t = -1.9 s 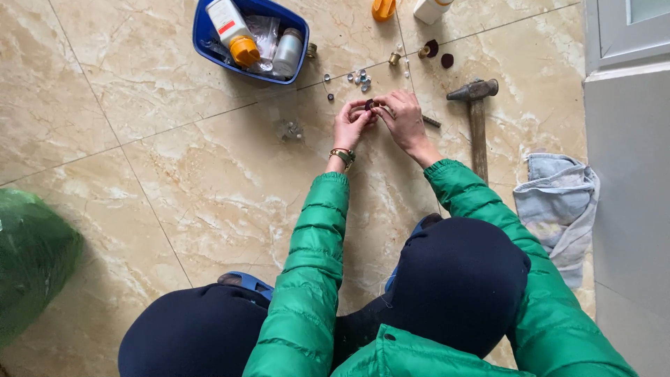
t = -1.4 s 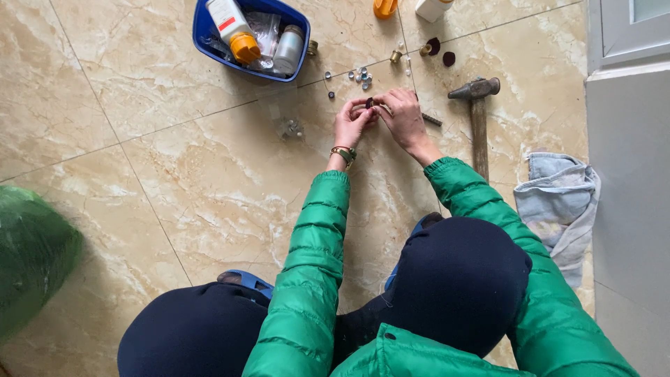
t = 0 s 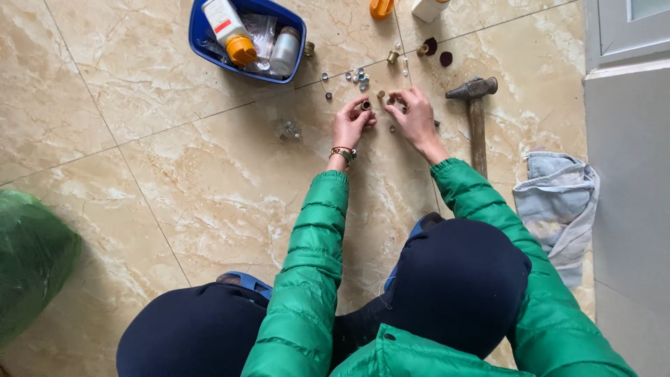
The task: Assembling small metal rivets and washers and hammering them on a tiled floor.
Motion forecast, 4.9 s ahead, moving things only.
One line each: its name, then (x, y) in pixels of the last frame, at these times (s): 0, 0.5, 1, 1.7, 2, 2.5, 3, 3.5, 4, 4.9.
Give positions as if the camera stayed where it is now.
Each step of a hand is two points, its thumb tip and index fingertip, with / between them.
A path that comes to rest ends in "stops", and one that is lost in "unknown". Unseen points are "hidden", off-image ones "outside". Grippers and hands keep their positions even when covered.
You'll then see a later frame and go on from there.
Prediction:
left hand: (367, 112)/(366, 97) (361, 110)/(365, 96) (361, 101)/(365, 97) (363, 101)/(365, 97) (366, 102)/(364, 96) (362, 104)/(363, 99) (364, 105)/(364, 98) (364, 104)/(364, 98) (356, 99)/(361, 96) (363, 101)/(362, 96)
right hand: (383, 107)/(388, 95) (369, 111)/(371, 99) (368, 106)/(368, 96) (375, 103)/(375, 97) (373, 103)/(374, 97) (356, 65)/(357, 67) (357, 65)/(358, 66) (365, 68)/(359, 64) (368, 100)/(374, 98) (370, 101)/(370, 96)

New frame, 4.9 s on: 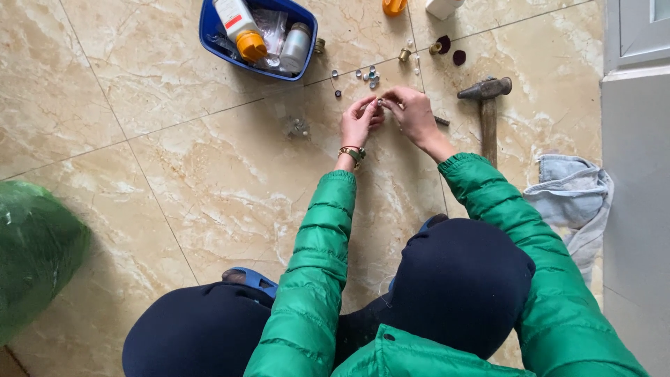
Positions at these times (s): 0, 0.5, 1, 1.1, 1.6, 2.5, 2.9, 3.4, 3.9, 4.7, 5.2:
right hand: (382, 102)/(381, 97) (384, 104)/(384, 93) (384, 103)/(383, 95) (384, 103)/(383, 95) (386, 102)/(382, 96) (383, 101)/(382, 95) (382, 103)/(381, 97) (382, 103)/(378, 107) (382, 113)/(378, 110) (378, 109)/(374, 105) (388, 90)/(383, 89)

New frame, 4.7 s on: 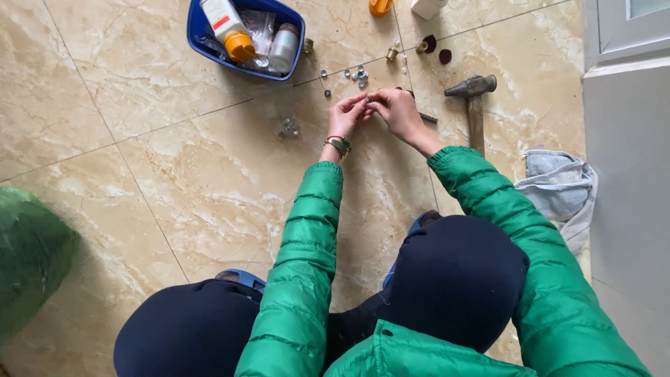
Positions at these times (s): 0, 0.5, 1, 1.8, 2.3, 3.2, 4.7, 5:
right hand: (370, 105)/(366, 101) (380, 86)/(375, 86) (414, 56)/(416, 48) (377, 92)/(377, 90) (375, 89)/(377, 87) (378, 90)/(376, 87) (374, 95)/(372, 90) (373, 95)/(370, 91)

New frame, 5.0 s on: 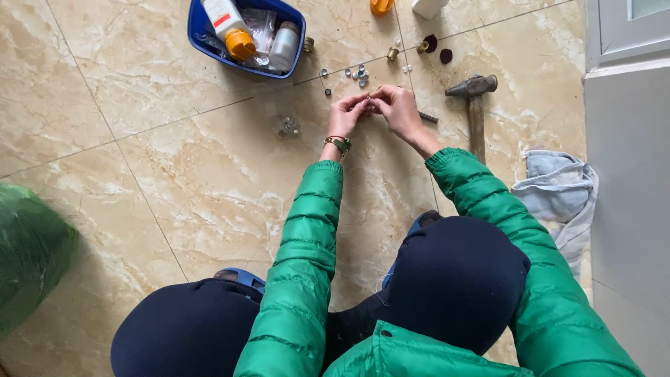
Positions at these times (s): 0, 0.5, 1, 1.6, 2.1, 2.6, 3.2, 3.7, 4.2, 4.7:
small brass plunger: hidden hidden hidden hidden hidden (383, 89) (373, 96) stops
right hand: (371, 99)/(368, 96) (372, 99)/(371, 93) (373, 100)/(371, 94) (372, 99)/(370, 95) (381, 86)/(378, 83) (388, 87)/(387, 79) (375, 92)/(376, 89) (375, 92)/(376, 90) (374, 95)/(392, 85) (463, 124)/(481, 114)

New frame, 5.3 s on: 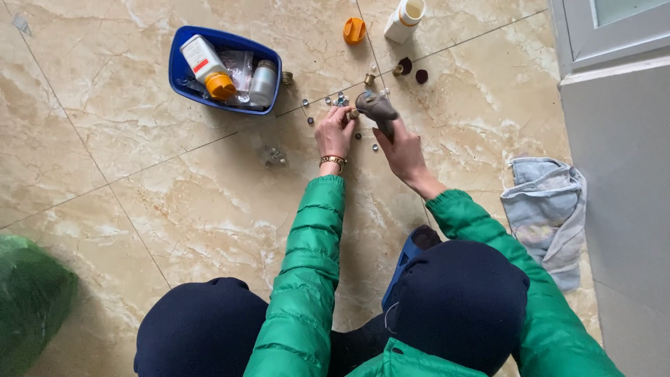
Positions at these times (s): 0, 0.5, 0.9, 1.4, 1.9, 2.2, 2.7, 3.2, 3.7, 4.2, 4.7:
hammer with wooden handle: (385, 123) (367, 124) (384, 118) (461, 125) stops
thin steel punch: (405, 128) (405, 128) (405, 128) (405, 128) (405, 128) (405, 128) (392, 123) (360, 125) (357, 127) (367, 150) (369, 152)
hollow brass die: (353, 115) (348, 117) (350, 118) (350, 119) (346, 122) (346, 122) (347, 122) (349, 123) (345, 123) (330, 123) (337, 123)
small brass plunger: (354, 113) (353, 115) (352, 116) (352, 117) (348, 119) (365, 112) stops
left hand: (354, 121)/(354, 110) (350, 125)/(349, 113) (350, 124)/(351, 113) (354, 125)/(352, 114) (350, 128)/(350, 119) (351, 128)/(349, 119) (342, 122)/(342, 117) (341, 125)/(343, 121) (339, 121)/(341, 118) (339, 127)/(328, 113) (340, 131)/(337, 119)
right hand: (368, 127)/(381, 126) (364, 138)/(375, 131) (370, 127)/(381, 125) (447, 129)/(469, 121) (347, 125)/(349, 117) (360, 117)/(366, 110) (394, 132)/(404, 127) (369, 130)/(371, 129) (369, 127)/(372, 129) (370, 158)/(375, 154) (344, 123)/(345, 119)

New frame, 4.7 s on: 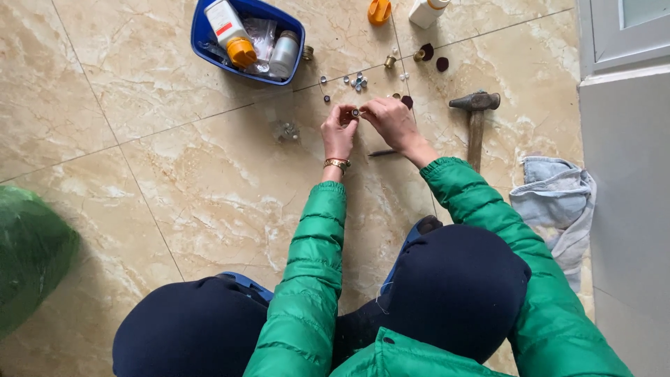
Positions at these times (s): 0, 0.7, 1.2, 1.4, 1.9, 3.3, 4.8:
maroon fabric disc: (406, 102) (406, 102) (406, 102) (406, 102) (406, 102) (368, 106) (366, 103)
small silver metal cap: (355, 113) (368, 114) (378, 114) (382, 115) (382, 115) (382, 115) hidden
right hand: (361, 114)/(363, 110) (362, 112)/(362, 111) (382, 109)/(384, 108) (385, 112)/(388, 106) (413, 73)/(410, 70) (377, 90)/(379, 90) (371, 110)/(373, 105)

